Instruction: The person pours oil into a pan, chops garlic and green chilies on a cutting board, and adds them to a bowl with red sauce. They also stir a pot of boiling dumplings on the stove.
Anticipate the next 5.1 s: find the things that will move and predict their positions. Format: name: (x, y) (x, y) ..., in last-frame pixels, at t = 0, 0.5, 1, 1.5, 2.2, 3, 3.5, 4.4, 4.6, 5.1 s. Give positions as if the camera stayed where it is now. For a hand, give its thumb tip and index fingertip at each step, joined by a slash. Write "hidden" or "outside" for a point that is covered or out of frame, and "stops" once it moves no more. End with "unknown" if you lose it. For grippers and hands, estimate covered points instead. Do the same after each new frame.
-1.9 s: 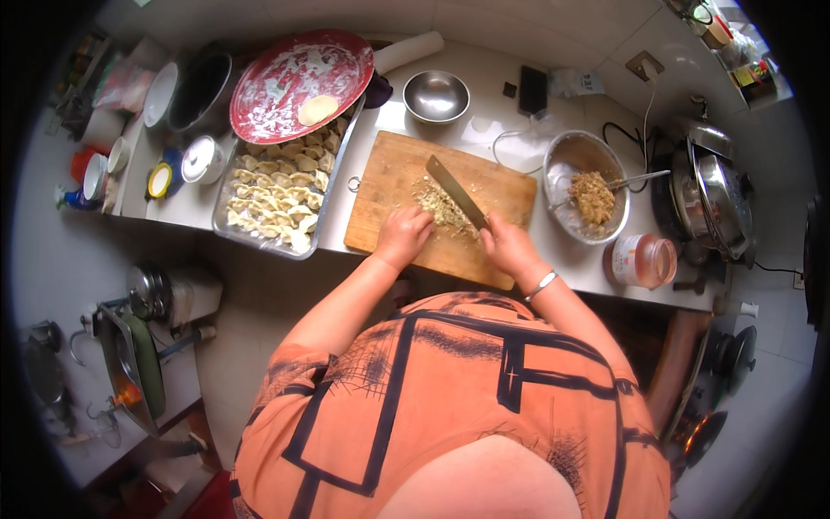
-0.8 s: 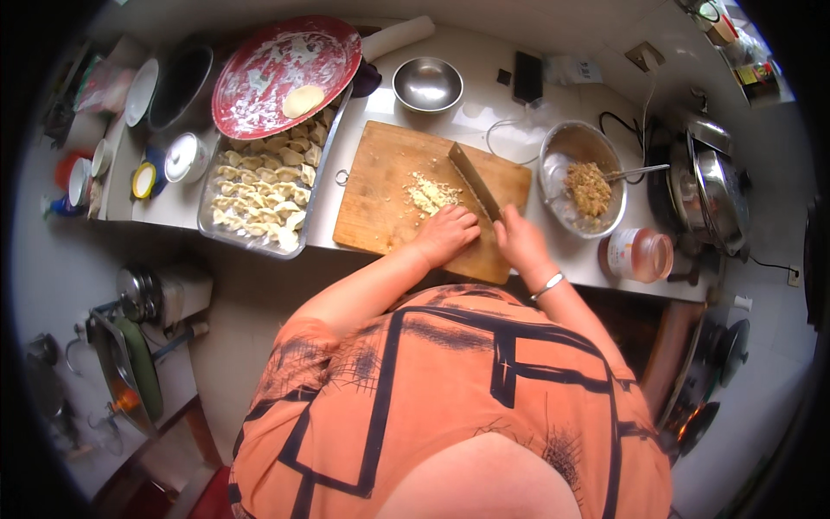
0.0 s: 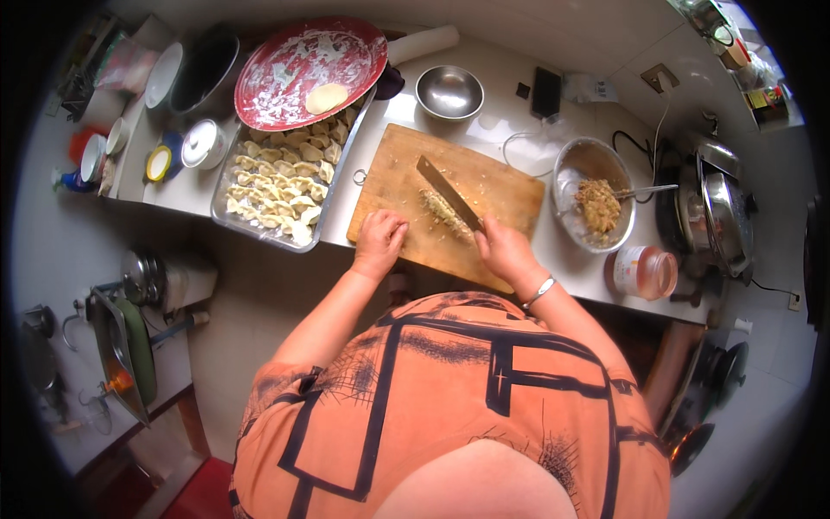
steel cleaver with black handle: (458, 202) (461, 203) (463, 205) (473, 200) (498, 226) (498, 187) (528, 234) (492, 245) (466, 231) (460, 195)
chopped garlic: (444, 211) (444, 211) (444, 211) (444, 211) (459, 206) (448, 199) (446, 205) (449, 215) (453, 207) (459, 156)
left hand: (404, 228)/(403, 225) (407, 232)/(406, 228) (419, 242)/(418, 236) (437, 216)/(442, 207) (456, 215)/(448, 176) (427, 208)/(462, 205) (418, 191)/(418, 174) (444, 194)/(440, 164) (461, 205)/(453, 177) (473, 171)/(473, 141)
right hand: (476, 237)/(484, 228) (482, 236)/(489, 227) (482, 237)/(489, 227) (489, 228)/(498, 224) (520, 237)/(518, 252) (512, 203)/(506, 217) (532, 252)/(529, 264) (495, 266)/(492, 275) (465, 252)/(464, 261) (457, 208)/(449, 224)

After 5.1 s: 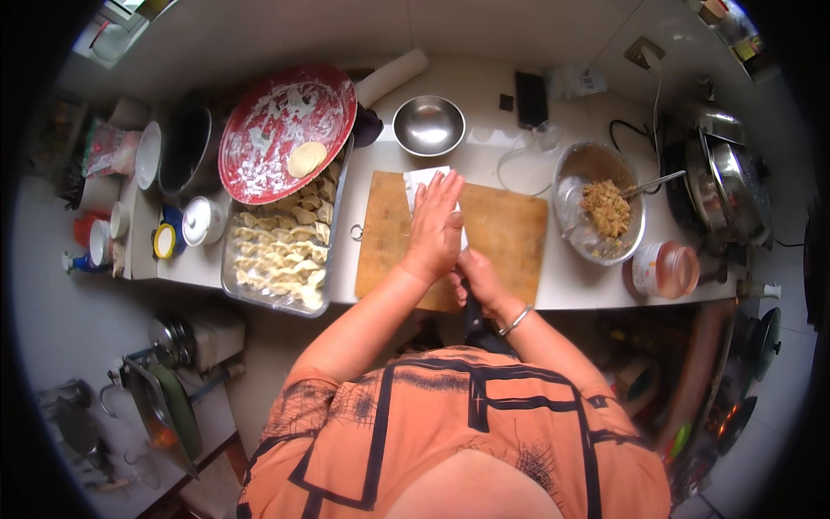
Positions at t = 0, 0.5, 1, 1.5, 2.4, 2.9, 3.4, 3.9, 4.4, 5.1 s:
steel cleaver with black handle: (459, 234) (459, 144) (481, 178) (520, 239) (447, 252) (465, 138) (488, 129) (491, 124) (516, 255) (457, 274)
chopped garlic: (450, 192) (443, 135) (419, 129) stops
left hand: (464, 215)/(460, 178) (478, 172)/(491, 141) (449, 113)/(449, 102) (397, 220)/(399, 201) (438, 231)/(423, 198) (462, 186)/(474, 149) (413, 111)/(412, 94) (474, 132)/(472, 105) (397, 206)/(412, 190) (426, 266)/(411, 233)
right hand: (457, 249)/(453, 265) (481, 151)/(471, 176) (501, 175)/(495, 200) (529, 254)/(525, 267) (449, 264)/(449, 279) (491, 147)/(481, 166) (513, 157)/(519, 153) (519, 127)/(515, 125) (543, 284)/(542, 292) (471, 301)/(471, 307)

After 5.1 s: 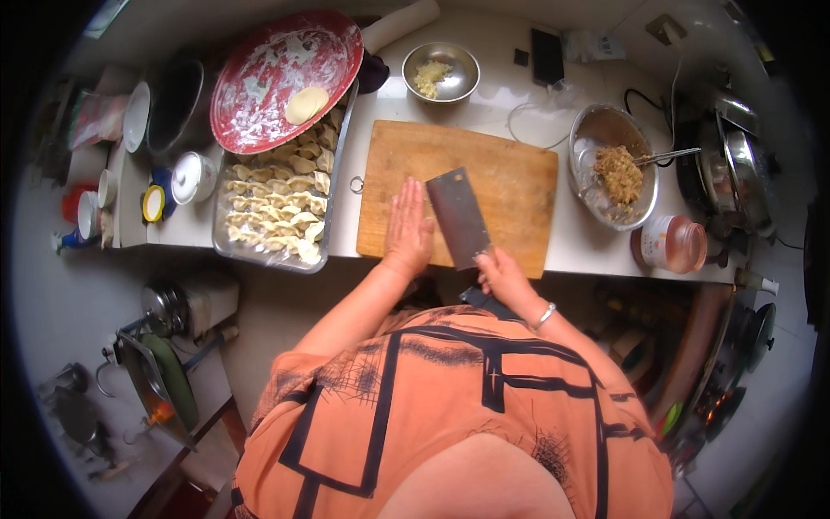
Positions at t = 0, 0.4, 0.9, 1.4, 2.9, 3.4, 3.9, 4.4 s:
steel cleaver with black handle: (463, 230) (458, 166) (502, 209) (517, 227) (611, 251) (616, 237) stops
wooden spatula: hidden hidden (717, 263) (717, 263) (717, 263) (717, 263) (713, 259) (726, 278)
left hand: (433, 219)/(417, 183) (439, 169)/(456, 137) (398, 58)/(408, 40) (409, 78)/(422, 56) (532, 107)/(522, 103) (551, 209)/(547, 204) (555, 241)/(555, 236) (535, 263)/(529, 255)
right hand: (477, 258)/(477, 265) (469, 191)/(464, 205) (515, 233)/(510, 246) (532, 249)/(527, 262) (646, 289)/(645, 278) (675, 280)/(674, 275) (692, 251)/(694, 245) (703, 291)/(703, 291)

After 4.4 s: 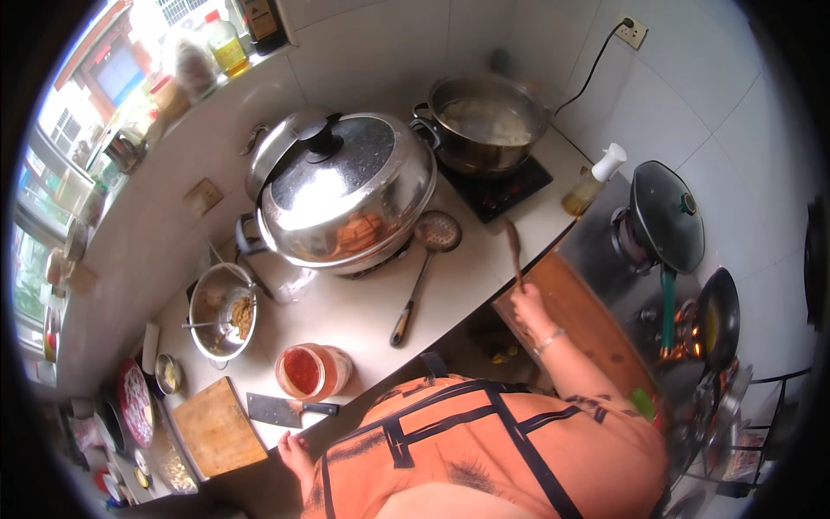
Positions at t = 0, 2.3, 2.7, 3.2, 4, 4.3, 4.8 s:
wooden spatula: (516, 257) hidden (496, 104) hidden hidden (499, 114) (507, 100)
left hand: (290, 436)/(287, 432) (308, 466)/(303, 464) (307, 462)/(302, 460) (311, 475)/(306, 473) stops
right hand: (513, 295)/(515, 293) (495, 111)/(492, 113) (532, 98)/(521, 101) (504, 124)/(501, 124) (521, 99)/(519, 102) (527, 96)/(523, 99) (496, 95)/(496, 98)

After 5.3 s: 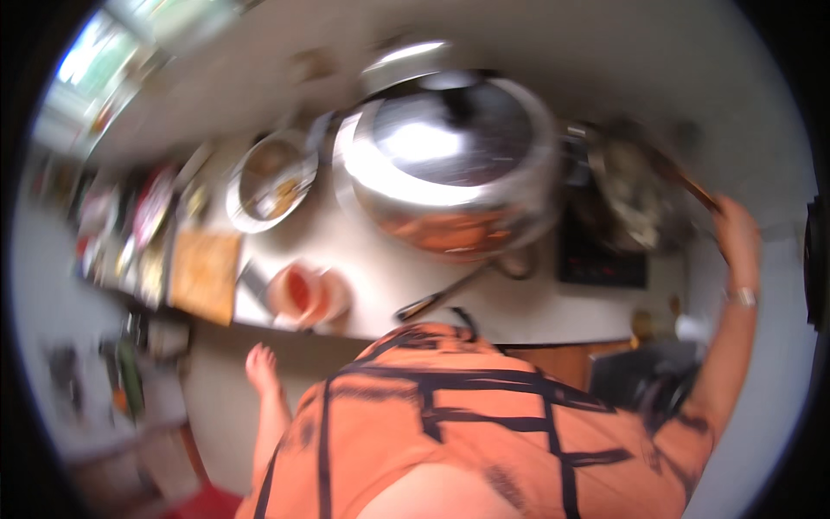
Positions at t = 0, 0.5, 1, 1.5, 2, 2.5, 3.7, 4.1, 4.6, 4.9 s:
steel cleaver with black handle: (257, 285) (257, 285) (257, 285) (257, 285) (257, 285) (257, 285) (271, 291) (295, 279) (287, 262) (293, 264)
wooden cutting board: (205, 275) (205, 275) (205, 275) (205, 275) (205, 275) (205, 275) (205, 275) (205, 275) (223, 263) (225, 263)
wooden spatula: (690, 186) (608, 290) (437, 263) (407, 247) (400, 223) stops
left hand: (262, 347)/(261, 341) (245, 329)/(246, 324) (220, 325)/(232, 319) (205, 322)/(216, 309) (155, 251)/(158, 244) (195, 182)/(196, 171) (179, 326)/(187, 320) (174, 314)/(182, 309) (184, 279)/(187, 275) (196, 281)/(193, 277)
right hand: (719, 212)/(720, 200) (656, 334)/(651, 319) (452, 302)/(455, 280) (439, 299)/(434, 286) (394, 335)/(391, 333) (352, 354)/(355, 349) (298, 308)/(295, 300) (314, 296)/(307, 279) (285, 299)/(277, 283) (254, 308)/(249, 295)

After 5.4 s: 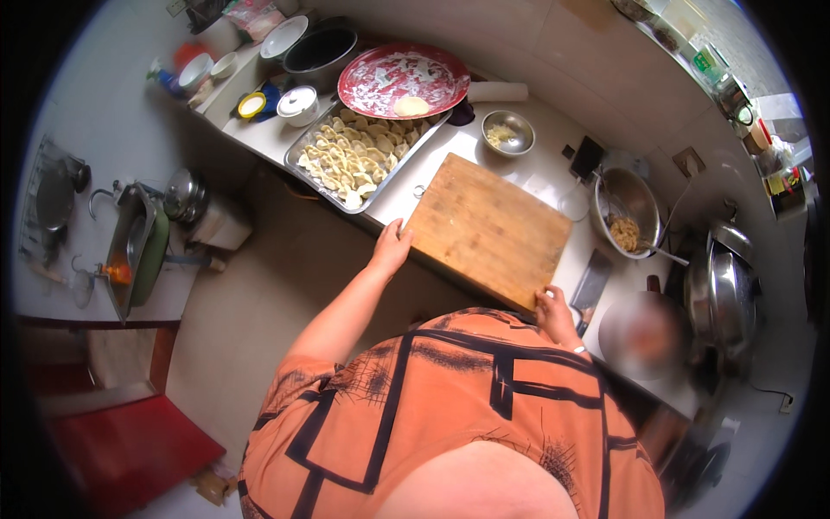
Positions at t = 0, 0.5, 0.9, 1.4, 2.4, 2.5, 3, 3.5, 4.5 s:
left hand: (410, 230)/(400, 219) (430, 174)/(471, 177) (443, 115)/(476, 114) (438, 126)/(466, 120) (424, 204)/(449, 209) (436, 204)/(461, 212) (476, 226)/(499, 235) (521, 253)/(542, 262) (497, 140)/(491, 145)
right hand: (540, 306)/(539, 296) (548, 321)/(546, 310) (510, 192)/(507, 160) (508, 129)/(500, 121) (541, 291)/(538, 277) (552, 335)/(551, 322) (625, 373)/(627, 368) (626, 370)/(627, 363) (621, 402)/(620, 398)

